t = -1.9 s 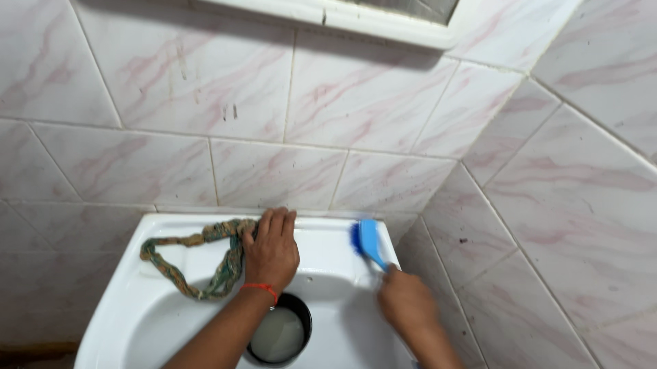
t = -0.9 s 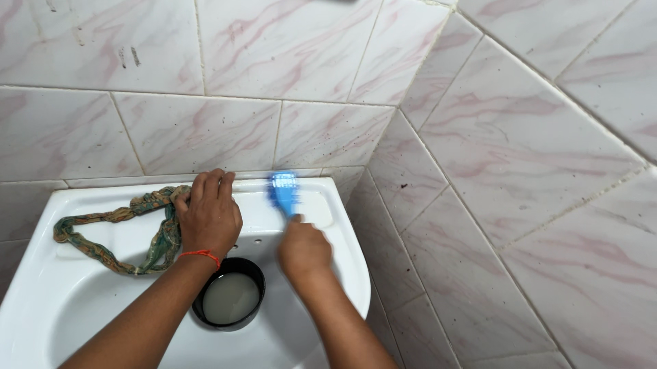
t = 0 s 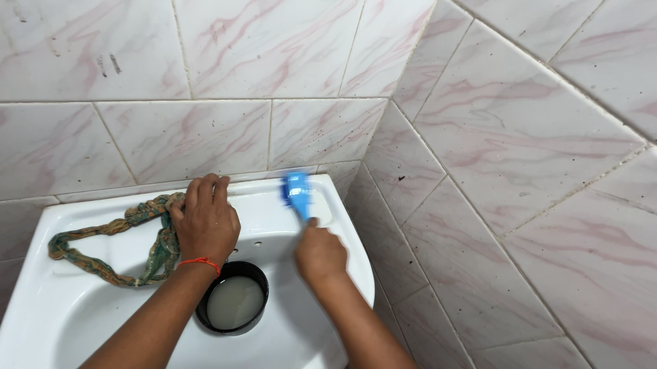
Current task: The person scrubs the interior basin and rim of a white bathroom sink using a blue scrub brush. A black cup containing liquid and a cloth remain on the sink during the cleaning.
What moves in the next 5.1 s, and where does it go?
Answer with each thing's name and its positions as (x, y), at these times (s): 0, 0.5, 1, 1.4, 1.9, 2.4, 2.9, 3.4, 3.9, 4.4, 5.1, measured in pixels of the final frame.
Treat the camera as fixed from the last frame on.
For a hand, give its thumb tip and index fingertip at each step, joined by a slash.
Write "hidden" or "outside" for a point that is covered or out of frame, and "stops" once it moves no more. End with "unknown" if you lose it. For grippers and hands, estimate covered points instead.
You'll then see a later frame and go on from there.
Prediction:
blue scrub brush: (302, 204) (293, 207) (288, 205) (314, 211) (316, 208) (319, 210) (322, 212) (268, 240) (297, 239) (271, 237) (264, 233)
left hand: (224, 208)/(224, 181) (224, 207)/(224, 182) (225, 206)/(224, 179) (224, 208)/(217, 171) (217, 207)/(207, 166) (218, 209)/(209, 167) (218, 209)/(213, 169) (229, 209)/(218, 175) (231, 206)/(217, 176) (233, 204)/(218, 175) (239, 204)/(218, 174)
right hand: (311, 240)/(316, 224) (304, 242)/(309, 227) (301, 241)/(304, 229) (320, 234)/(326, 230) (323, 229)/(326, 228) (323, 234)/(328, 232) (329, 235)/(336, 235) (292, 262)/(300, 262) (310, 270)/(317, 268) (287, 265)/(294, 264) (287, 259)/(296, 258)

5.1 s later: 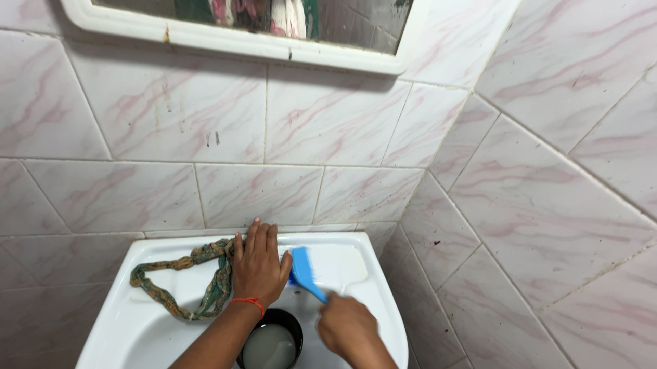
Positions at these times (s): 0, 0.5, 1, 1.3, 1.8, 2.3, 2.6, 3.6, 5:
blue scrub brush: (307, 281) (357, 286) (339, 266) (346, 256) (352, 258) (352, 267) (354, 265) (350, 267) (300, 262)
left hand: (288, 252)/(273, 225) (361, 346)/(349, 314) (322, 290)/(325, 268) (324, 268)/(329, 259) (335, 280)/(334, 278) (334, 295)/(333, 290) (337, 296)/(335, 288) (331, 280)/(331, 275) (281, 286)/(281, 276)
right hand: (327, 308)/(334, 309) (376, 291)/(350, 304) (363, 291)/(378, 276) (366, 284)/(383, 270) (370, 282)/(386, 267) (372, 284)/(385, 270) (373, 285)/(384, 269) (366, 282)/(383, 267) (364, 281)/(381, 268)

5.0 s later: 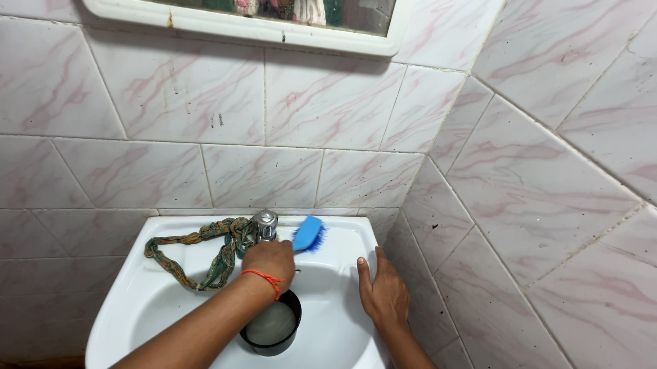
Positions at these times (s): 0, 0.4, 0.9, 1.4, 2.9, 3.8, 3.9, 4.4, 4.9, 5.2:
blue scrub brush: (301, 241) (340, 236) (350, 258) (355, 255) (365, 307) (363, 280) (361, 267) (364, 300) (361, 294) (365, 303)
left hand: (283, 261)/(283, 253) (327, 257)/(326, 253) (325, 284)/(326, 278) (329, 283)/(331, 278) (343, 321)/(341, 315) (338, 295)/(338, 294) (337, 285)/(335, 287) (342, 310)/(344, 305) (339, 305)/(339, 302) (341, 319)/(341, 313)
right hand: (362, 260)/(380, 249) (358, 263)/(379, 246) (384, 264)/(392, 256) (382, 275)/(392, 261) (376, 277)/(391, 256) stops

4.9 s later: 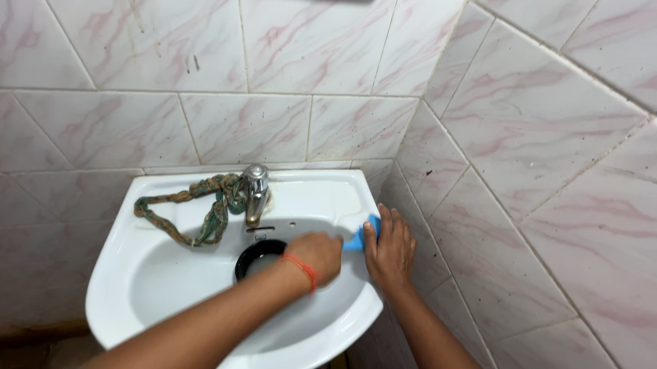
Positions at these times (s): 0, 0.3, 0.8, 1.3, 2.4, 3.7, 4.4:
blue scrub brush: (354, 242) (359, 250) (355, 258) (358, 238) (357, 253) (374, 221) (364, 241)
left hand: (333, 253)/(334, 251) (336, 266)/(336, 261) (327, 274)/(328, 268) (340, 250)/(331, 249) (341, 263)/(331, 261) (349, 241)/(347, 239) (340, 258)/(341, 255)
right hand: (369, 226)/(384, 208) (370, 225)/(385, 206) (369, 226)/(383, 206) (373, 224)/(385, 207) (371, 222)/(386, 205) (387, 225)/(398, 212) (416, 247)/(424, 229)

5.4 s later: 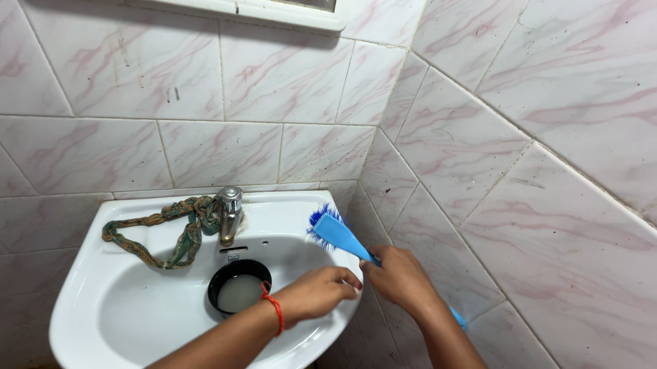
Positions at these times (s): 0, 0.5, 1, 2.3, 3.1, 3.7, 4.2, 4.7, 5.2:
blue scrub brush: (345, 240) (349, 286) (341, 277) (264, 345) (339, 286) (288, 325) (280, 325) (256, 322) (188, 333)
left hand: (354, 295)/(356, 293) (304, 275)/(305, 276) (294, 265)/(294, 265) (263, 264)/(262, 263) (250, 287)/(250, 287) (165, 306)/(165, 291) (131, 296)/(149, 254) (141, 291)/(149, 247) (143, 292)/(152, 240)
right hand: (363, 262)/(370, 255) (369, 286)/(373, 285) (355, 269)/(354, 263) (285, 338)/(303, 329) (356, 277)/(356, 270) (304, 324)/(320, 315) (292, 323)/(309, 316) (259, 308)/(286, 314) (205, 328)/(234, 324)

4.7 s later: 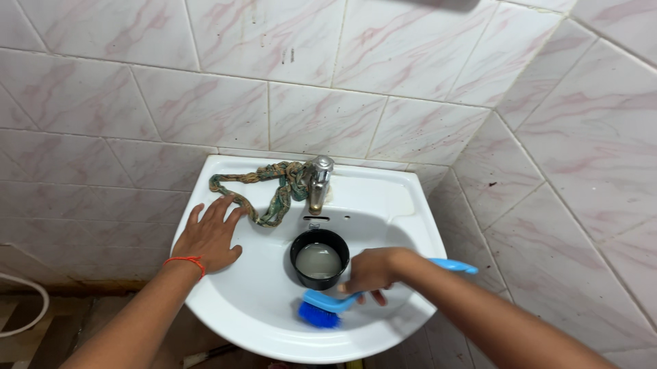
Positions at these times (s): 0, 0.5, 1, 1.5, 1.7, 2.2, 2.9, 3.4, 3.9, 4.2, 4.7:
blue scrub brush: (337, 304) (275, 301) (276, 301) (254, 293) (309, 309) (274, 302) (276, 300) (275, 297) (278, 270) (276, 264) (273, 262)
right hand: (341, 291)/(367, 303) (291, 299)/(316, 301) (290, 300)/(314, 295) (270, 298)/(296, 289) (317, 310)/(344, 304) (287, 306)/(314, 302) (287, 308)/(315, 305) (287, 306)/(315, 303) (289, 279)/(312, 273) (285, 271)/(310, 278) (283, 272)/(307, 274)

